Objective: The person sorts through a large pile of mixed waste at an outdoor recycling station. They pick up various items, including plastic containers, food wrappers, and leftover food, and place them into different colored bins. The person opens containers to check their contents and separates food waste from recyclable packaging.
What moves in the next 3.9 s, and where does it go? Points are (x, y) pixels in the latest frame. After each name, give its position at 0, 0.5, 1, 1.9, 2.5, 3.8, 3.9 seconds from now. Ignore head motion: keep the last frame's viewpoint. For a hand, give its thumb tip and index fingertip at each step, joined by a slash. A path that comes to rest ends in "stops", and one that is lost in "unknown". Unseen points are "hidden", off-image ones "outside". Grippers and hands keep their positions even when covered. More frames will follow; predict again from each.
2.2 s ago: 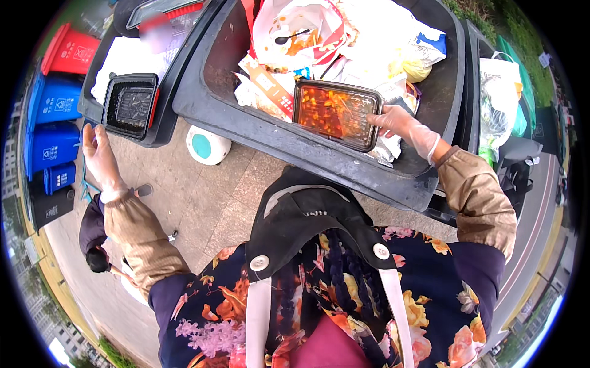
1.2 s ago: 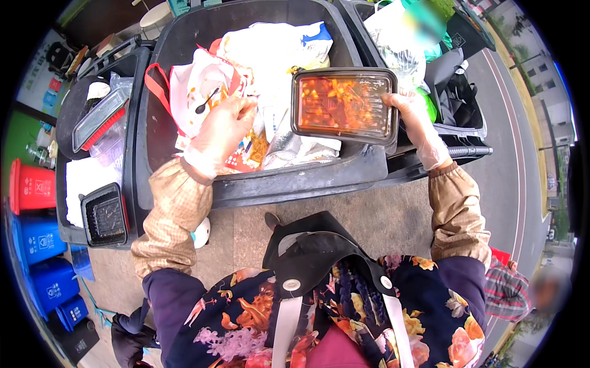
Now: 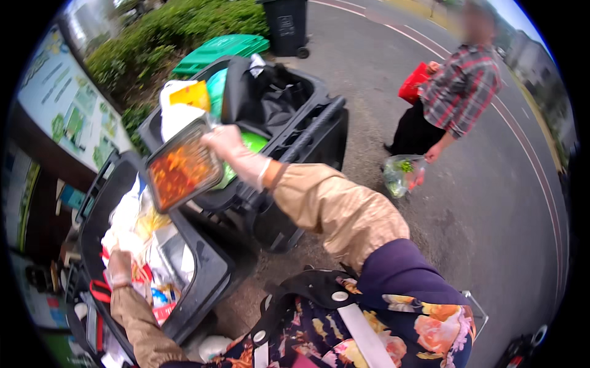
black and red plastic food tray: (184, 167) (269, 136) (301, 107) (293, 79) (270, 99) (249, 59) (247, 59)
clear sauce-stained plastic lid: (184, 166) (269, 136) (301, 106) (292, 79) (270, 98) (249, 59) (247, 59)
left hand: (122, 254)/(125, 249) (189, 189)/(184, 170) (231, 125)/(230, 114) (266, 94)/(264, 98) (233, 115)/(234, 117) (267, 63)/(263, 67) (266, 62)/(262, 65)
right hand: (203, 143)/(206, 144) (303, 122)/(301, 123) (327, 95)/(326, 93) (296, 59)/(289, 59) (280, 74)/(281, 78) (242, 57)/(238, 63) (240, 58)/(236, 63)

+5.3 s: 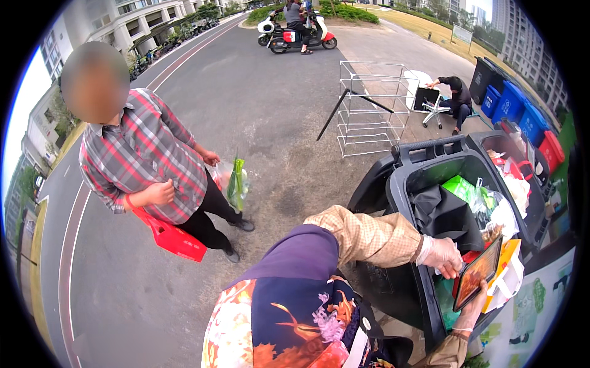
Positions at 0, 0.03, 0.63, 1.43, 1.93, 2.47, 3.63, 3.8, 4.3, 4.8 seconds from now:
black and red plastic food tray: (476, 273) (477, 273) (465, 287) (468, 282) stops
clear sauce-stained plastic lid: (478, 273) (479, 273) (468, 288) (472, 280) stops
left hand: (460, 268)/(459, 268) (459, 269)/(458, 269) (451, 290)/(447, 291) (452, 304)/(451, 300) (457, 300)/(456, 299) (464, 287)/(457, 300) (467, 294)/(461, 303) stops
right hand: (483, 282)/(480, 273) (484, 282)/(480, 273) (474, 295)/(472, 290) (456, 308)/(462, 296) (457, 303)/(464, 294) (457, 305)/(463, 296) (462, 306)/(466, 298) stops

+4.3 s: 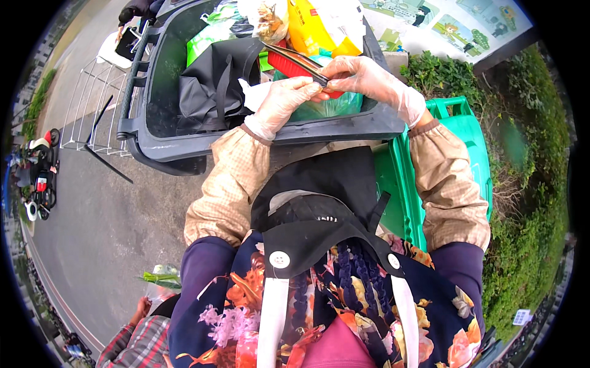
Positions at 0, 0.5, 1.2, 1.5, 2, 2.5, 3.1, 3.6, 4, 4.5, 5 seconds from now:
black and red plastic food tray: (297, 66) (294, 68) (296, 68) (294, 70) (292, 72) (310, 73) (309, 70) (310, 79) (311, 68) (346, 52) (453, 171)
clear sauce-stained plastic lid: (298, 60) (296, 63) (298, 62) (296, 64) (294, 65) (305, 57) (327, 38) (337, 23) (358, 54) (363, 80) hidden
left hand: (316, 87)/(324, 89) (312, 82)/(326, 89) (329, 96)/(330, 100) (329, 99)/(327, 102) (329, 97)/(331, 93) (334, 97)/(331, 102) (307, 87)/(313, 81) (293, 104)/(305, 95) (274, 101)/(288, 92) (312, 70)/(323, 68) (421, 164)/(418, 160)
right hand: (330, 87)/(323, 77) (328, 88)/(324, 79) (332, 93)/(336, 86) (329, 100)/(335, 87) (329, 96)/(331, 86) (341, 52)/(338, 48) (354, 27)/(358, 26) (366, 45)/(364, 51) (382, 75)/(381, 79) (348, 103)/(350, 109) (457, 232)/(437, 198)

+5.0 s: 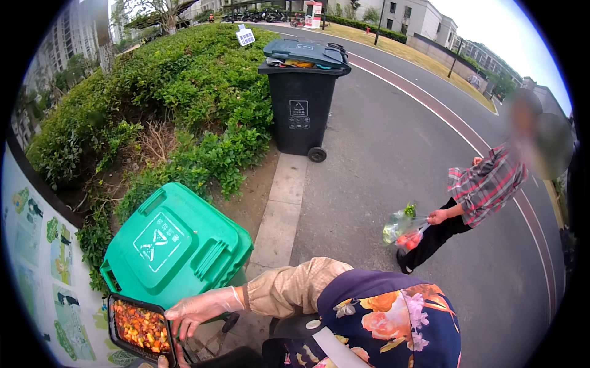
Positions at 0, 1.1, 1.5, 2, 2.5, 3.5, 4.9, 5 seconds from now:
black and red plastic food tray: (142, 329) (217, 220) (234, 210) (166, 265) (137, 267) (146, 248) (253, 162) (255, 169)
green wheelie bin lid: (173, 247) (169, 258) (156, 245) (97, 298) (86, 323) (68, 312) (167, 256) (167, 256)
left hand: (161, 354)/(161, 344) (212, 277)/(200, 264) (161, 277)/(153, 261) (68, 305)/(64, 298) (63, 327)/(64, 326) (59, 336)/(59, 332) outside outside
right hand: (168, 310)/(167, 326) (254, 221)/(251, 223) (266, 214)/(265, 219) (178, 252)/(169, 248) (162, 250)/(145, 255) (168, 236)/(155, 235) (267, 183)/(266, 184) (269, 190)/(270, 191)

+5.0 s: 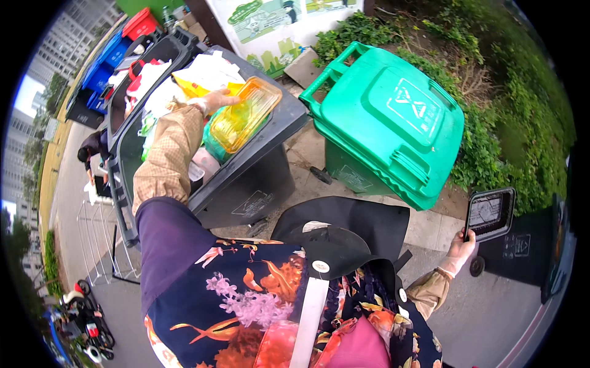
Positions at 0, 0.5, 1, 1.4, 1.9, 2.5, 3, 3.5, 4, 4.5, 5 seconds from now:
black and red plastic food tray: (490, 214) (437, 240) (435, 266) (449, 298) (434, 254) (411, 284) (404, 335) (412, 344) (405, 340) stops
clear sauce-stained plastic lid: (245, 114) (246, 77) (423, 182) (448, 272) (423, 244) (401, 271) (400, 313) (408, 335) (405, 323) (409, 331) (405, 331)
left hand: (240, 102)/(233, 94) (277, 79)/(276, 77) (420, 158)/(426, 163) (453, 254)/(454, 255) (427, 232)/(425, 229) (407, 251)/(404, 250) (404, 301)/(404, 300) (408, 334)/(416, 327) (404, 320)/(406, 314) (415, 320)/(415, 311) (404, 339)/(410, 321)
right hand: (470, 231)/(469, 231) (423, 253)/(420, 251) (425, 284)/(423, 284) (438, 310)/(433, 299) (435, 279)/(427, 263) (417, 307)/(414, 294) (413, 353)/(422, 331) (421, 361)/(429, 338) (422, 355)/(421, 334) (425, 353)/(425, 332) (426, 340)/(419, 325)

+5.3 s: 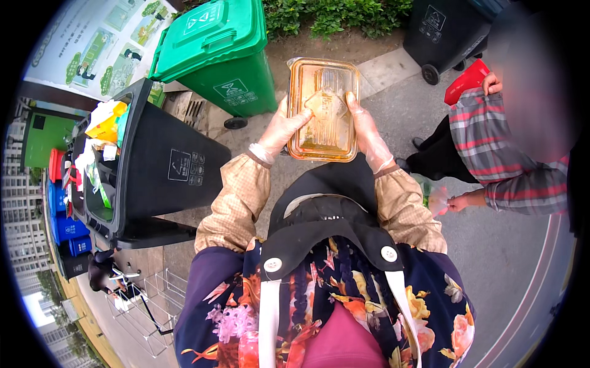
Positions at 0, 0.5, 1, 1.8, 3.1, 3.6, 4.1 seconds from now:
black and red plastic food tray: (324, 110) (302, 107) (266, 96) (220, 143) (299, 84) (305, 61) (315, 69)
clear sauce-stained plastic lid: (323, 109) (302, 106) (266, 94) (258, 92) (348, 79) (358, 67) (367, 61)
left hand: (310, 111)/(305, 92) (284, 113)/(287, 106) (254, 110)/(253, 104) (192, 150)/(212, 146) (268, 76)/(280, 77) (307, 79)/(309, 77) (332, 99)/(337, 90)
right hand: (350, 94)/(335, 101) (333, 116)/(326, 111) (312, 102)/(310, 101) (300, 61)/(293, 62) (394, 81)/(384, 76) (383, 100)/(378, 96) (388, 96)/(380, 94)

